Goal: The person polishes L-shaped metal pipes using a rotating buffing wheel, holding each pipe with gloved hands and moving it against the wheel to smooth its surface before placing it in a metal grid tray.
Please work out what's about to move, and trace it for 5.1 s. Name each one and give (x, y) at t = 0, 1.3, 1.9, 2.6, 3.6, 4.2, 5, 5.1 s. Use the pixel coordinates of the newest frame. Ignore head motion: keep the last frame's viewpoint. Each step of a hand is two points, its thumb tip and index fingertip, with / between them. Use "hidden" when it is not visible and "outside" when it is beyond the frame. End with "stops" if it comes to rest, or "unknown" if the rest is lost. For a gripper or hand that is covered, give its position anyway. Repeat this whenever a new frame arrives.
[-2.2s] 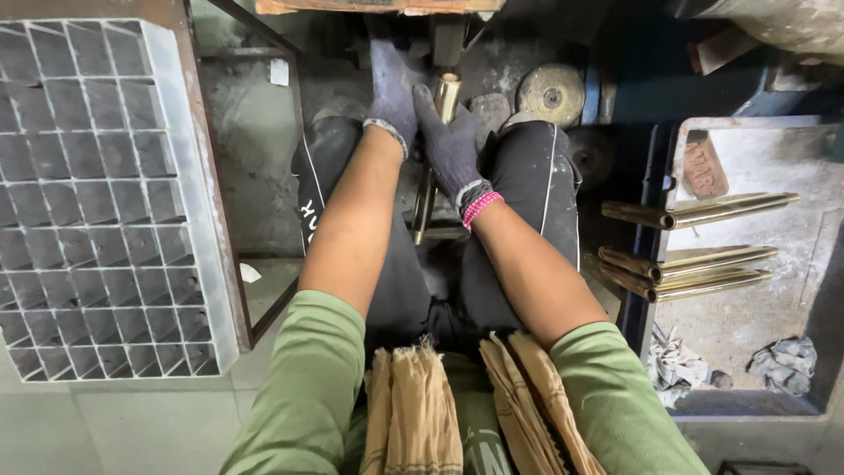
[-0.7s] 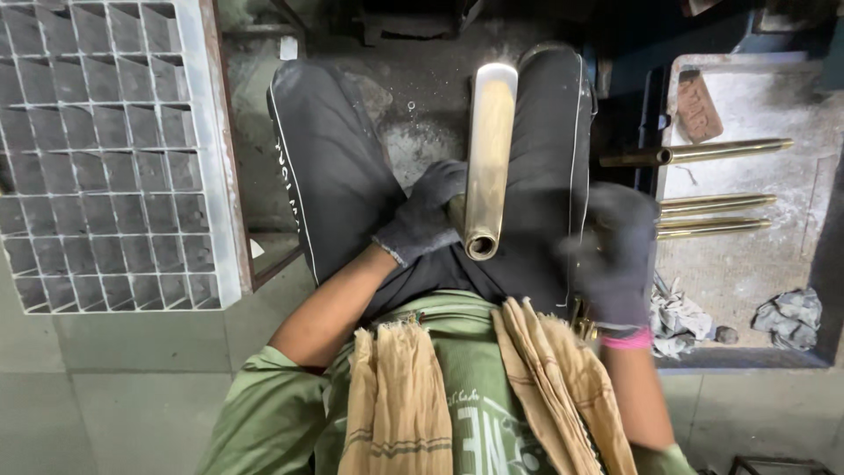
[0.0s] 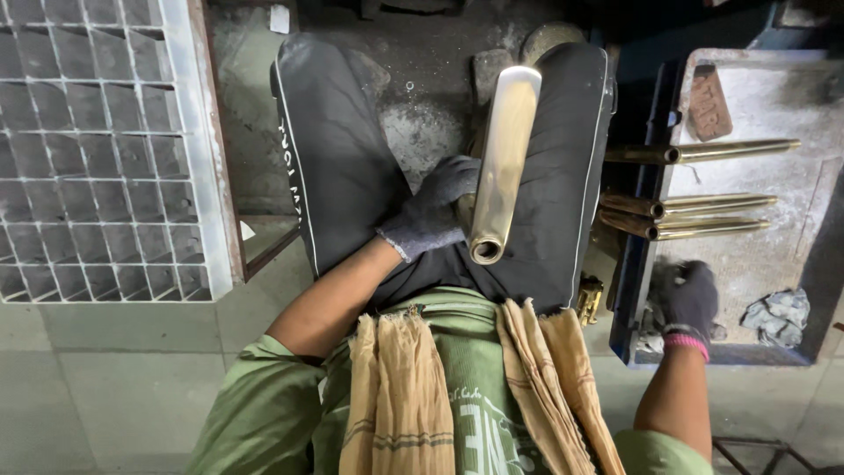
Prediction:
L-shaped brass pipe: (498, 194) (515, 176) (507, 155) (489, 144) (479, 124) (378, 130) (346, 133) (336, 129)
short steel tube: hidden (590, 253) (520, 239) (507, 202) (503, 179) (398, 198) (373, 188) (358, 182)
brown polishing compound bar: (708, 103) (708, 103) (708, 103) (708, 103) (708, 103) (708, 103) (624, 76) (506, 65)
left hand: (491, 225)/(494, 184) (478, 207)/(477, 193) (465, 198)/(463, 179) (473, 196)/(474, 181) (478, 199)/(467, 175) (423, 187)/(420, 185) (401, 180)/(391, 173) (396, 175)/(390, 174)
right hand: (673, 274)/(680, 274) (616, 264)/(623, 211) (513, 257)/(524, 231) (478, 235)/(481, 201) (478, 44)/(488, 21) (827, 29)/(837, 24) (655, 77)/(674, 48) (521, 59)/(527, 22)

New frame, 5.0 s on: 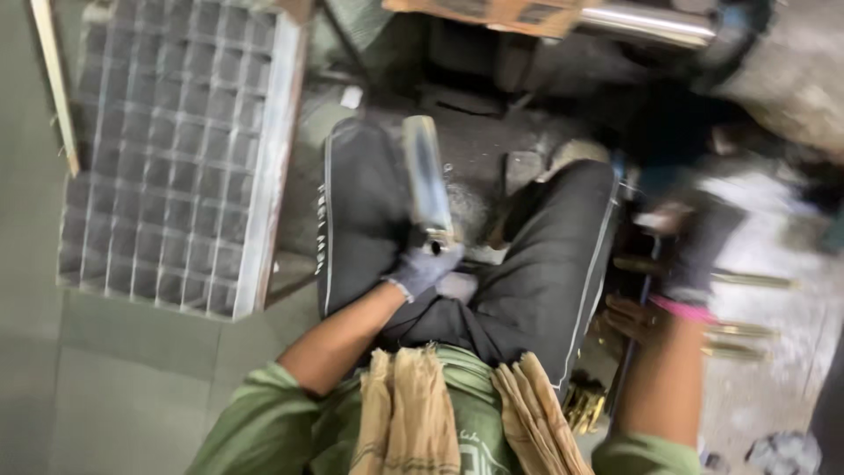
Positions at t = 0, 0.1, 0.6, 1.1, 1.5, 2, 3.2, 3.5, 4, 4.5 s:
L-shaped brass pipe: (429, 195) (420, 190) (441, 188) (407, 171) (565, 154) (506, 178) (576, 111) (587, 104) (540, 139) (575, 137)
short steel tube: (435, 245) (423, 237) (430, 228) (392, 228) (521, 216) (405, 145) (504, 97) (500, 94) hidden hidden
brown polishing compound bar: (675, 214) (581, 178) (585, 128) (738, 169) (759, 226) (783, 290) stops
left hand: (461, 246)/(454, 238) (456, 242)/(452, 239) (482, 252)/(473, 262) (451, 251)/(449, 256) (534, 282)/(538, 265) (405, 145)/(407, 145) (504, 79)/(498, 90) (498, 78)/(490, 91) (457, 112)/(468, 114) (494, 100)/(489, 97)
right hand: (702, 218)/(721, 200) (592, 175)/(602, 150) (569, 127)/(593, 122) (725, 167)/(782, 161) (563, 232)/(562, 227) (666, 220)/(639, 236) (726, 117)/(715, 138) (707, 91)/(690, 113) (689, 165)/(687, 172) (714, 161)/(697, 168)

